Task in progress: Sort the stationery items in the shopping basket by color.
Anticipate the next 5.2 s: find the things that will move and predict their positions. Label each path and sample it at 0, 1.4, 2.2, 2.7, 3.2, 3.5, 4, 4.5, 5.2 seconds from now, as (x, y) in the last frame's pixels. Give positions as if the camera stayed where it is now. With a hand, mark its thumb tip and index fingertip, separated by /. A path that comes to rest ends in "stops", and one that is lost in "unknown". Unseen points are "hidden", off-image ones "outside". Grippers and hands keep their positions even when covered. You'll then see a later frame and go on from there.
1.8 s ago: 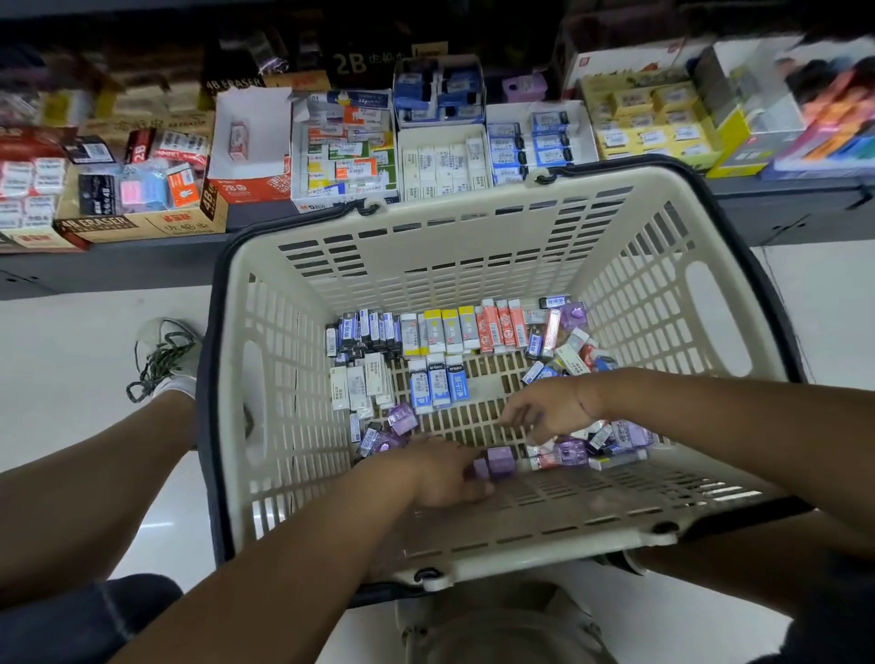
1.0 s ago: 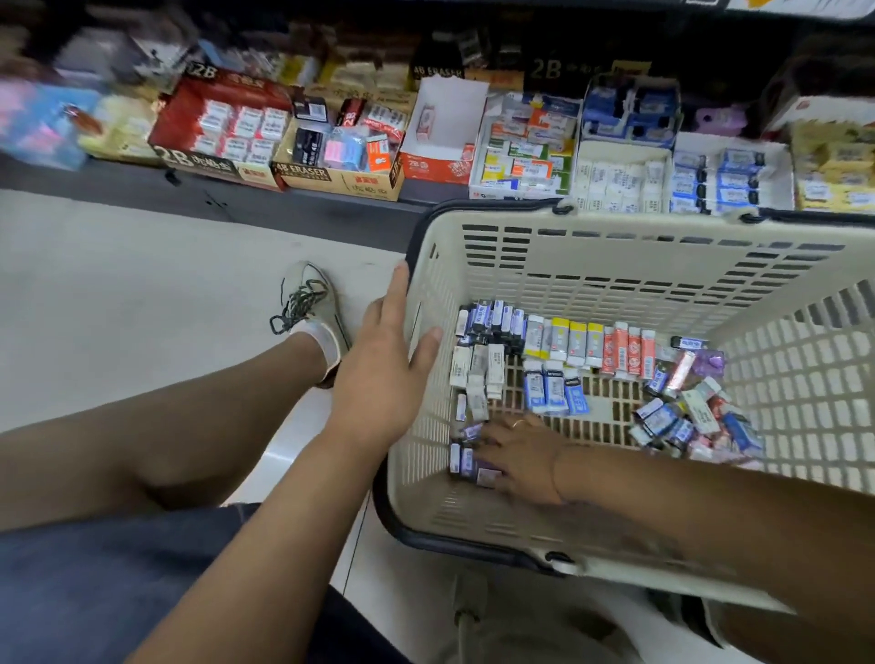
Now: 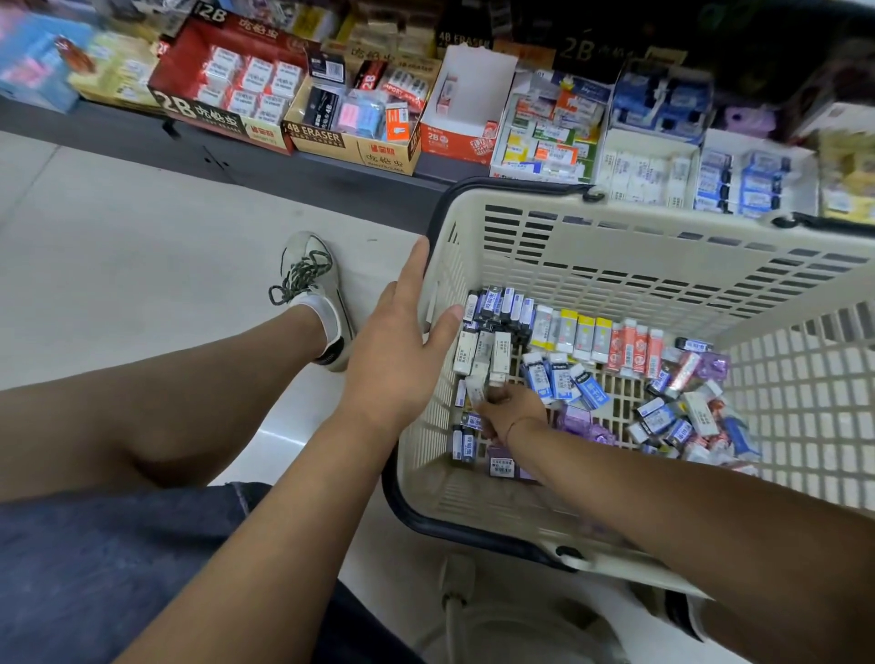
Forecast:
white eraser: (476, 389) (478, 363) (483, 352) stops
small black eraser with blue label: (458, 442) (458, 442) (458, 442) (458, 442) (458, 442) (452, 443) (452, 450) (478, 307) (470, 302)
small black eraser with blue label: (469, 445) (469, 445) (469, 445) (469, 445) (469, 445) (460, 453) (463, 460) (490, 304) (488, 298)
small black eraser with blue label: (472, 422) (472, 422) (472, 422) (472, 418) (465, 424) (460, 428) (460, 428) (503, 286) hidden
right hand: (472, 403)/(481, 399) (469, 378)/(475, 386) (472, 370)/(474, 381) (477, 422)/(479, 404) (472, 454)/(475, 424) (454, 446)/(467, 432) (442, 448)/(464, 426) (476, 293)/(501, 300) (494, 291)/(504, 290)

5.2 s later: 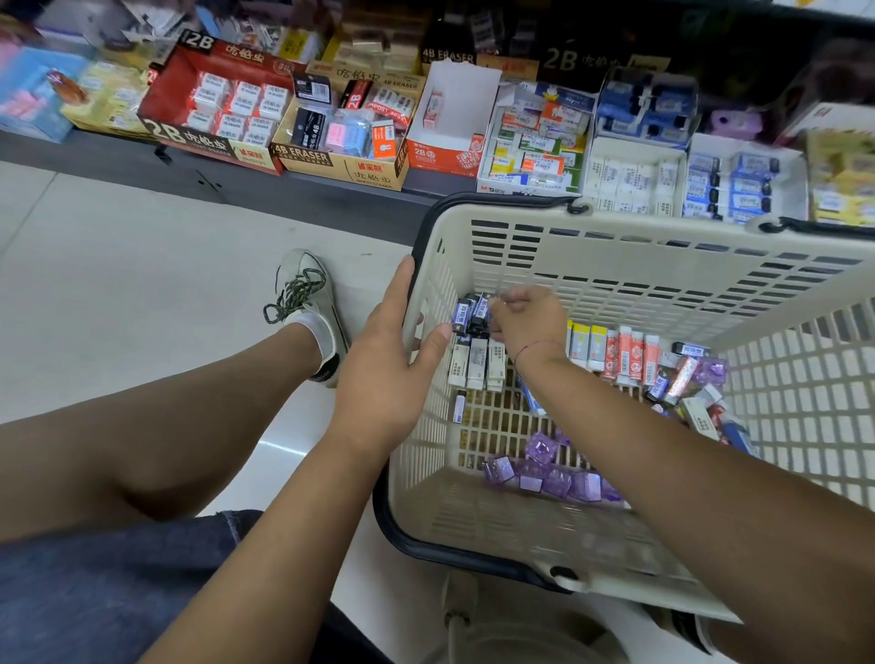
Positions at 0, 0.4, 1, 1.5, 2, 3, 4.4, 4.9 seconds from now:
small black eraser with blue label: (458, 408) (459, 405) (504, 339) (518, 320) (524, 324) stops
blue and white eraser: hidden hidden hidden hidden hidden hidden (595, 447) (585, 400)
small black eraser with blue label: hidden hidden hidden hidden hidden (644, 430) (643, 435) (603, 419)
purple pencil sharpener: (597, 449) (597, 449) (597, 449) (597, 449) (610, 450) (576, 465) stops
left hand: (448, 323)/(411, 251) (449, 322)/(410, 251) (449, 323)/(410, 251) (449, 320)/(414, 249) (588, 430)/(578, 404) (564, 438)/(562, 416) (615, 453)/(604, 459) (599, 425)/(594, 424)
right hand: (485, 304)/(495, 302) (453, 418)/(455, 419) (502, 348)/(502, 359) (515, 311)/(526, 340) (611, 479)/(594, 420) (639, 437)/(630, 397) (651, 443)/(644, 419) (583, 407)/(587, 396)

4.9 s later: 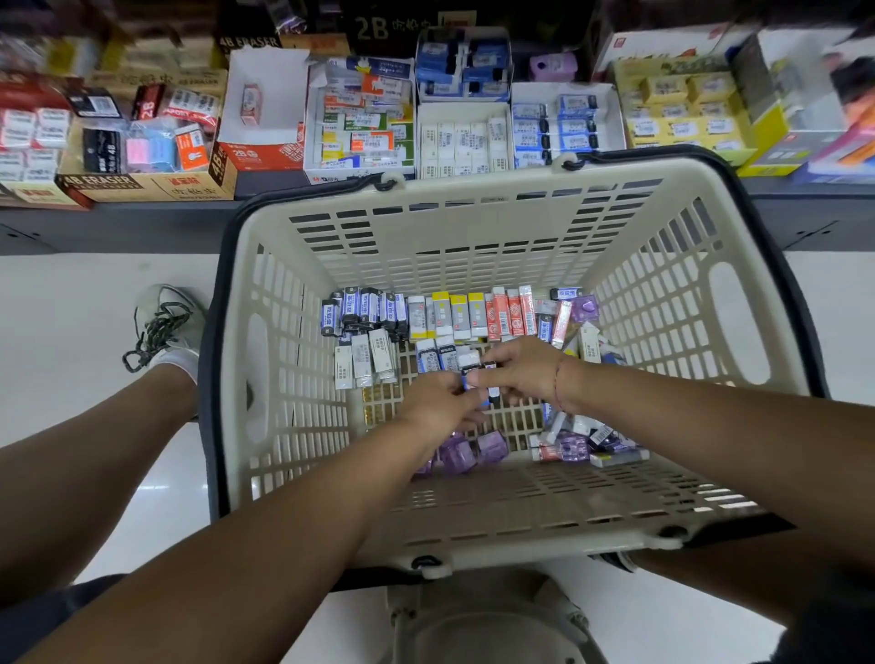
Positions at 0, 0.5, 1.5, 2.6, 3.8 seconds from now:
blue and white eraser: (470, 370) (357, 354) (446, 358) stops
small black eraser with blue label: (492, 383) (379, 301) (344, 299) stops
left hand: (484, 391)/(482, 391) (367, 364)/(367, 369) (450, 361)/(430, 361) (541, 436)/(527, 424) (604, 409)/(584, 400)
right hand: (466, 378)/(472, 365) (374, 291)/(384, 291) (491, 371)/(499, 366) (574, 428)/(545, 398) (616, 403)/(581, 386)

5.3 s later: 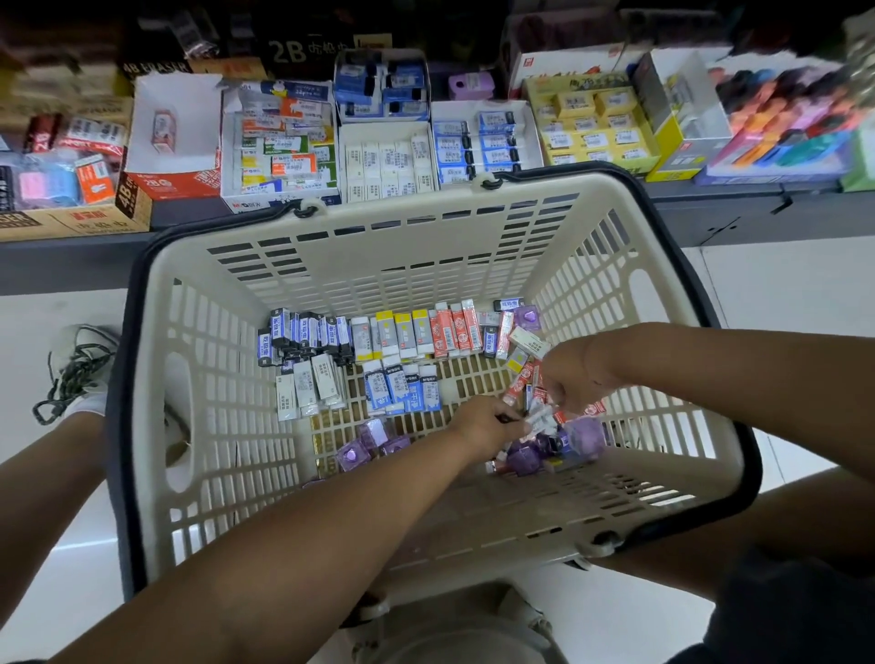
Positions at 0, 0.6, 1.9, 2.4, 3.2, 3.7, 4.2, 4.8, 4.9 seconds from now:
small black eraser with blue label: (506, 416) (464, 410) (461, 443) (447, 442) (445, 401) (425, 371) (405, 342) (311, 386) (307, 385)
white eraser: hidden (492, 402) (488, 414) (475, 410) (454, 357) (430, 325) (436, 331) stops
red and white eraser: (518, 383) (518, 383) (514, 390) (514, 391) (483, 352) (464, 314) (499, 311) (456, 316) (454, 317)
left hand: (529, 425)/(521, 419) (483, 413)/(483, 415) (481, 422)/(482, 426) (468, 420)/(467, 423) (450, 371)/(453, 372) (431, 333)/(438, 348) (420, 343)/(423, 346) (320, 391)/(305, 386) (320, 384)/(306, 381)
right hand: (570, 406)/(585, 405) (488, 334)/(488, 334) (560, 425)/(539, 405) (567, 429)/(553, 415) (487, 381)/(504, 388) (452, 347)/(487, 353) (491, 306)/(516, 319) (455, 309)/(460, 312) (455, 311)/(460, 313)

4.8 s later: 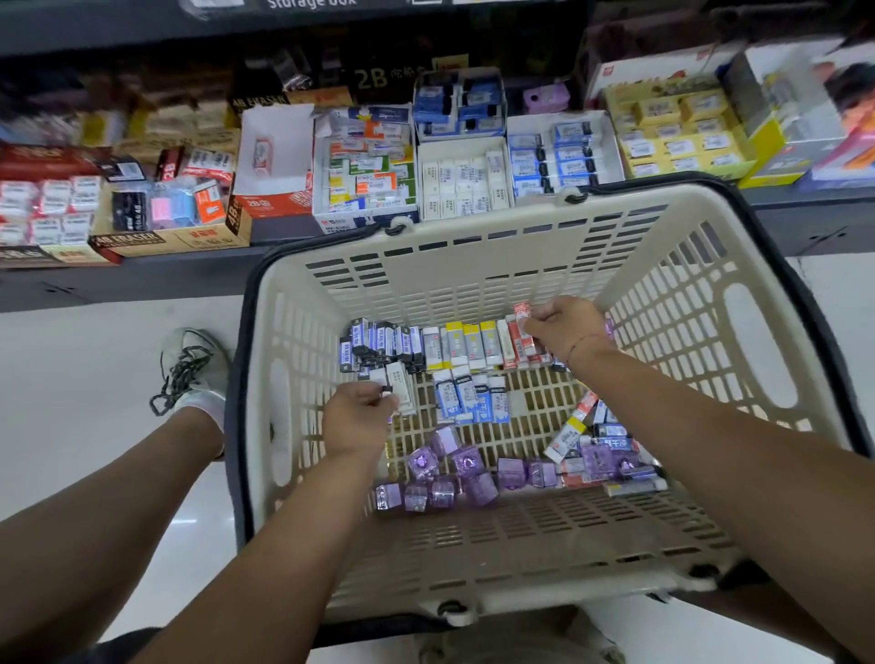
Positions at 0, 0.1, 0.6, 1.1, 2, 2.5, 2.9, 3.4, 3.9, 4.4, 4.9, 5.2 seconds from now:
small black eraser with blue label: (384, 392) (380, 390) (372, 329) (379, 330) hidden hidden hidden hidden hidden hidden hidden hidden
red and white eraser: (525, 327) (524, 328) (520, 334) (527, 332) (538, 326) (537, 328) (536, 329) (537, 330) (537, 331) (533, 331) (567, 334) (551, 334)
left hand: (393, 396)/(378, 391) (393, 390)/(379, 386) (374, 336)/(357, 324) (387, 339)/(389, 338) (429, 386)/(441, 349) (430, 356)/(440, 333) (367, 353)/(389, 311) (452, 361)/(457, 324) (396, 365)/(408, 340) (407, 353)/(394, 332) (518, 362)/(506, 306) (512, 365)/(503, 319)
right hand: (524, 320)/(529, 324) (525, 323)/(530, 325) (521, 327)/(526, 329) (527, 326)/(533, 329) (537, 316)/(545, 323) (536, 320)/(543, 326) (536, 321)/(542, 324) (532, 324)/(546, 327) (533, 324)/(542, 330) (531, 321)/(540, 327) (568, 322)/(571, 331) (556, 331)/(555, 329)

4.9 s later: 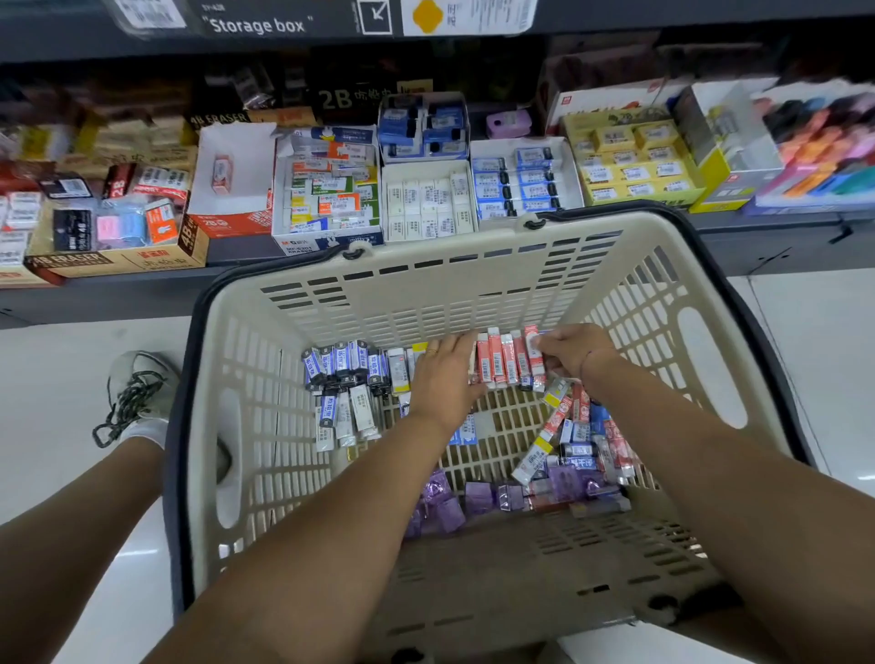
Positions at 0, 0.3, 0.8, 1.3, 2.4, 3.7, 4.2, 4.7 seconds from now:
white eraser: (473, 359) (466, 359) (386, 441) (368, 411) hidden (364, 415) stops
red and white eraser: hidden hidden (579, 401) (579, 401) (579, 401) (579, 401) (540, 358) (539, 368)
left hand: (486, 383)/(474, 327) (480, 386)/(471, 340) (409, 472)/(380, 431) (237, 376)/(189, 331) (244, 372)/(177, 319) (243, 370)/(178, 319) (435, 366)/(417, 340) (494, 393)/(488, 339)
right hand: (536, 342)/(539, 350) (524, 350)/(523, 349) (423, 404)/(427, 408) (365, 405)/(376, 409) (317, 412)/(329, 377) (330, 380)/(323, 379) (526, 374)/(537, 335) (535, 369)/(538, 329)

